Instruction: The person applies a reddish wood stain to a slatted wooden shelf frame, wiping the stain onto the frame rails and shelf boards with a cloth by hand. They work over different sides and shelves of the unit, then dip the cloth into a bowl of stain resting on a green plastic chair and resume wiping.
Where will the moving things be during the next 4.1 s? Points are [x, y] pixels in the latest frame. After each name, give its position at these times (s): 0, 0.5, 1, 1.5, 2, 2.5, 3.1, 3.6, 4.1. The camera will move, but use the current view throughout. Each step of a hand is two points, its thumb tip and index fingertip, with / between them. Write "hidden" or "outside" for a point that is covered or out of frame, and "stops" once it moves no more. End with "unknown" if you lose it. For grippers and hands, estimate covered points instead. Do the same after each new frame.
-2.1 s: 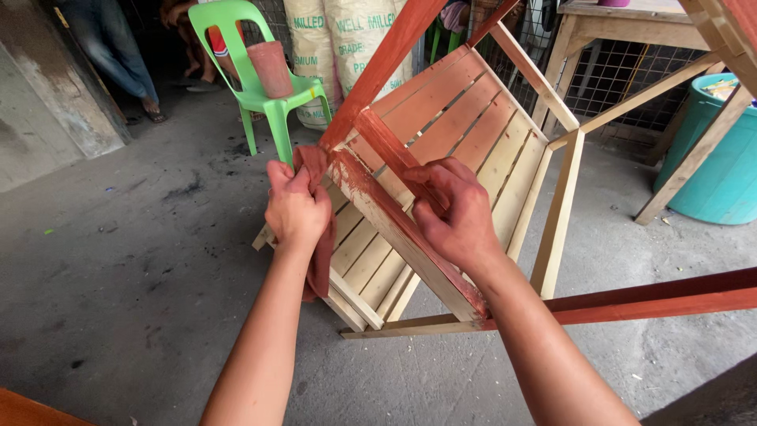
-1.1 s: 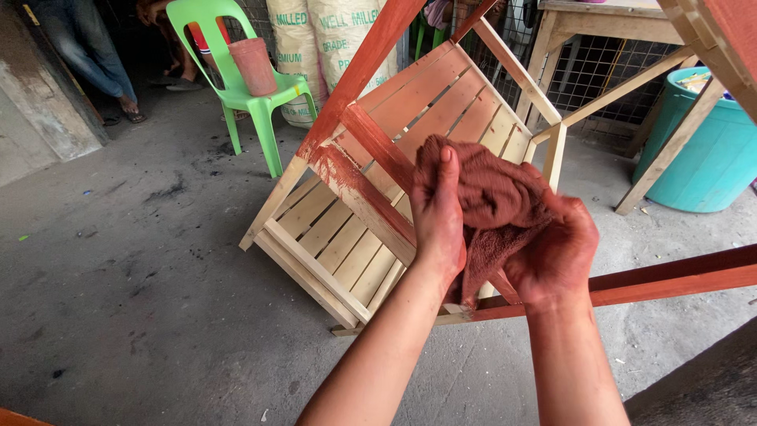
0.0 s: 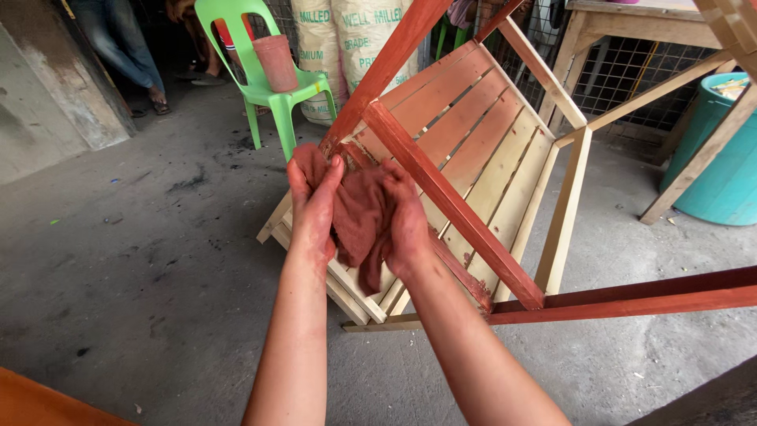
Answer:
reddish-brown stained cloth: [358, 211] [330, 187] [329, 163] [294, 207] [329, 180] [334, 197] [336, 180] [341, 173] [340, 173]
left hand: [335, 160]/[314, 146] [302, 163]/[257, 134] [308, 166]/[255, 155] [265, 215]/[216, 209] [312, 164]/[263, 148] [318, 180]/[274, 167] [334, 150]/[289, 133] [346, 140]/[322, 121] [351, 138]/[335, 124]
right hand: [387, 182]/[383, 160] [371, 207]/[388, 196] [345, 186]/[364, 140] [340, 207]/[324, 186] [353, 156]/[353, 138] [358, 183]/[346, 153] [365, 152]/[361, 133] [366, 148]/[363, 133] [365, 146]/[371, 136]

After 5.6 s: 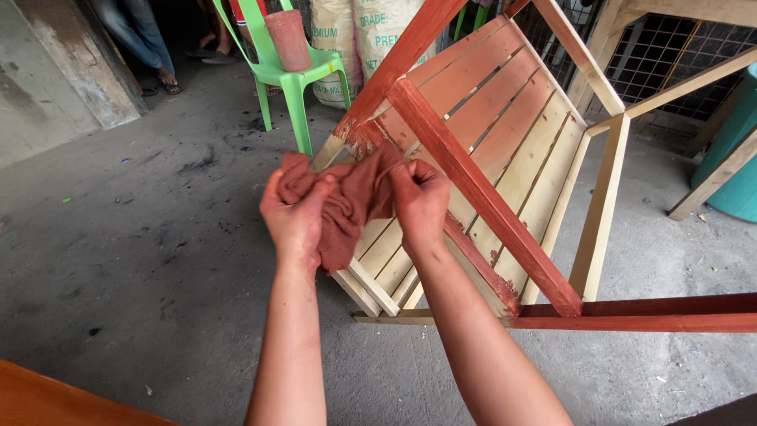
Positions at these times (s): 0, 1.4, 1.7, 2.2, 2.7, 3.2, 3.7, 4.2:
reddish-brown stained cloth: [343, 199] [463, 330] [455, 309] [475, 306] [429, 298] [311, 125] [423, 241] [322, 122]
left hand: [327, 179]/[303, 162] [445, 309]/[423, 283] [400, 294]/[418, 269] [449, 288]/[414, 279] [395, 278]/[440, 260] [333, 115]/[285, 108] [440, 243]/[416, 234] [330, 117]/[312, 113]
right hand: [395, 164]/[400, 184] [472, 317]/[503, 280] [488, 336]/[505, 271] [497, 296]/[503, 283] [436, 264]/[438, 255] [431, 263]/[426, 251] [460, 260]/[452, 255] [486, 281]/[476, 275]

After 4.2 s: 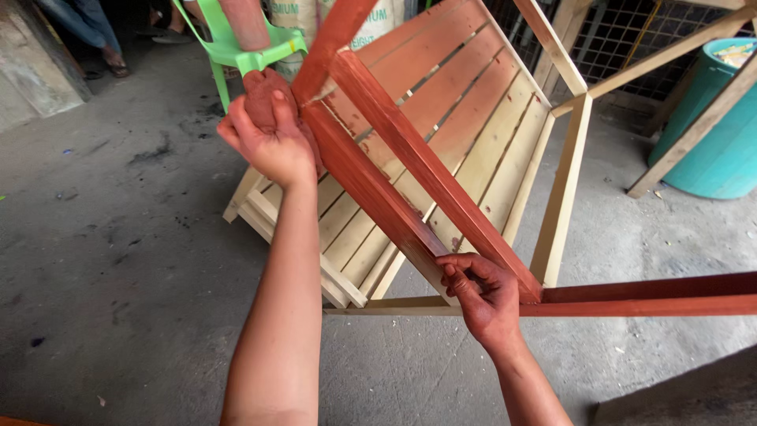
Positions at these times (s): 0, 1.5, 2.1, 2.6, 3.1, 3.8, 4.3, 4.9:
reddish-brown stained cloth: [270, 104] [447, 329] [504, 372] [506, 358] [480, 337] [294, 143] [480, 316] [318, 159]
left hand: [278, 98]/[257, 94] [455, 328]/[433, 317] [518, 372]/[497, 359] [516, 362]/[497, 342] [492, 336]/[473, 323] [297, 131]/[276, 132] [500, 317]/[471, 305] [320, 148]/[301, 153]
right hand: [449, 268]/[440, 263] [563, 302]/[554, 294] [587, 310]/[576, 299] [597, 304]/[585, 299] [590, 305]/[579, 300] [487, 295]/[482, 287] [501, 287]/[495, 278] [489, 284]/[482, 275]

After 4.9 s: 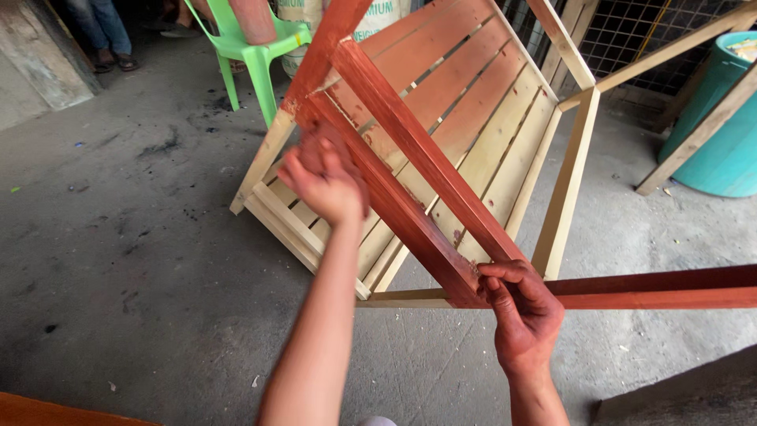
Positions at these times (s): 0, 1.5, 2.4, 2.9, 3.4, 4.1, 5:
reddish-brown stained cloth: [322, 154] [290, 118] [343, 174] [465, 306] [514, 366] [421, 309] [434, 261]
left hand: [324, 143]/[306, 148] [300, 112]/[276, 104] [358, 184]/[341, 166] [482, 319]/[463, 300] [533, 382]/[510, 361] [438, 318]/[424, 304] [447, 255]/[419, 245]
right hand: [490, 280]/[483, 271] [440, 303]/[434, 295] [464, 293]/[456, 284] [511, 301]/[505, 292] [656, 370]/[642, 362] [647, 355]/[641, 347] [590, 291]/[576, 270]

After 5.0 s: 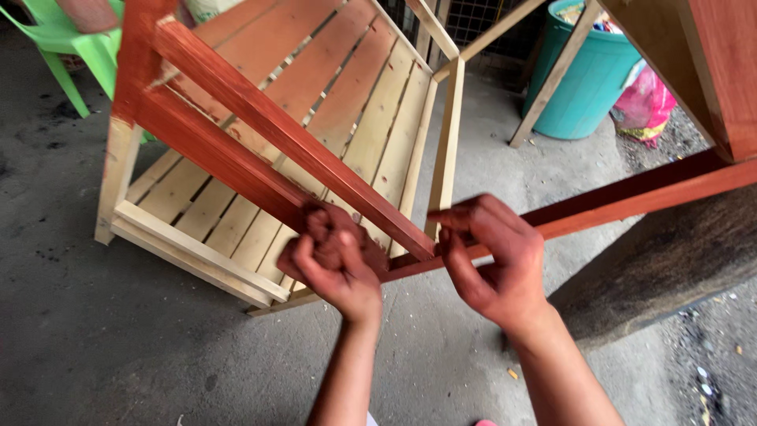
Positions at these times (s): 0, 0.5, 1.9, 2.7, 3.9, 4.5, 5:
reddish-brown stained cloth: [331, 240] [192, 84] [217, 146] outside outside outside outside
left hand: [342, 232]/[315, 228] [197, 67]/[154, 62] [122, 101]/[158, 132] outside outside outside outside
right hand: [456, 237]/[442, 221] [433, 219]/[423, 212] [231, 102]/[216, 135] outside outside outside outside

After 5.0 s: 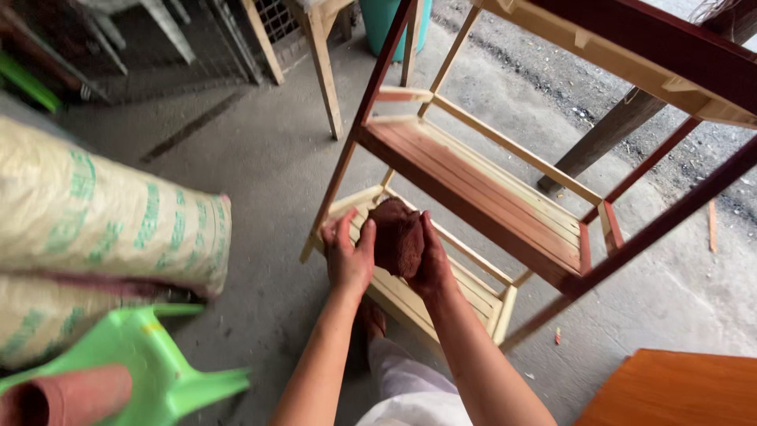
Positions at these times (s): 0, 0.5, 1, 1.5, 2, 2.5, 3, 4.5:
reddish-brown stained cloth: [396, 239] [378, 189] [407, 208] [401, 210] [503, 301] [561, 353] [541, 339] [369, 190]
left hand: [372, 224]/[355, 210] [355, 164]/[371, 167] [405, 201]/[407, 188] [388, 192]/[399, 184] [441, 222]/[454, 221] [464, 235]/[471, 225] [457, 235]/[464, 227] [327, 154]/[334, 148]
right hand: [428, 215]/[390, 216] [397, 171]/[380, 164] [411, 199]/[427, 197] [392, 208]/[408, 195] [490, 294]/[516, 289] [565, 344]/[589, 369] [545, 331]/[571, 353] [362, 193]/[380, 183]

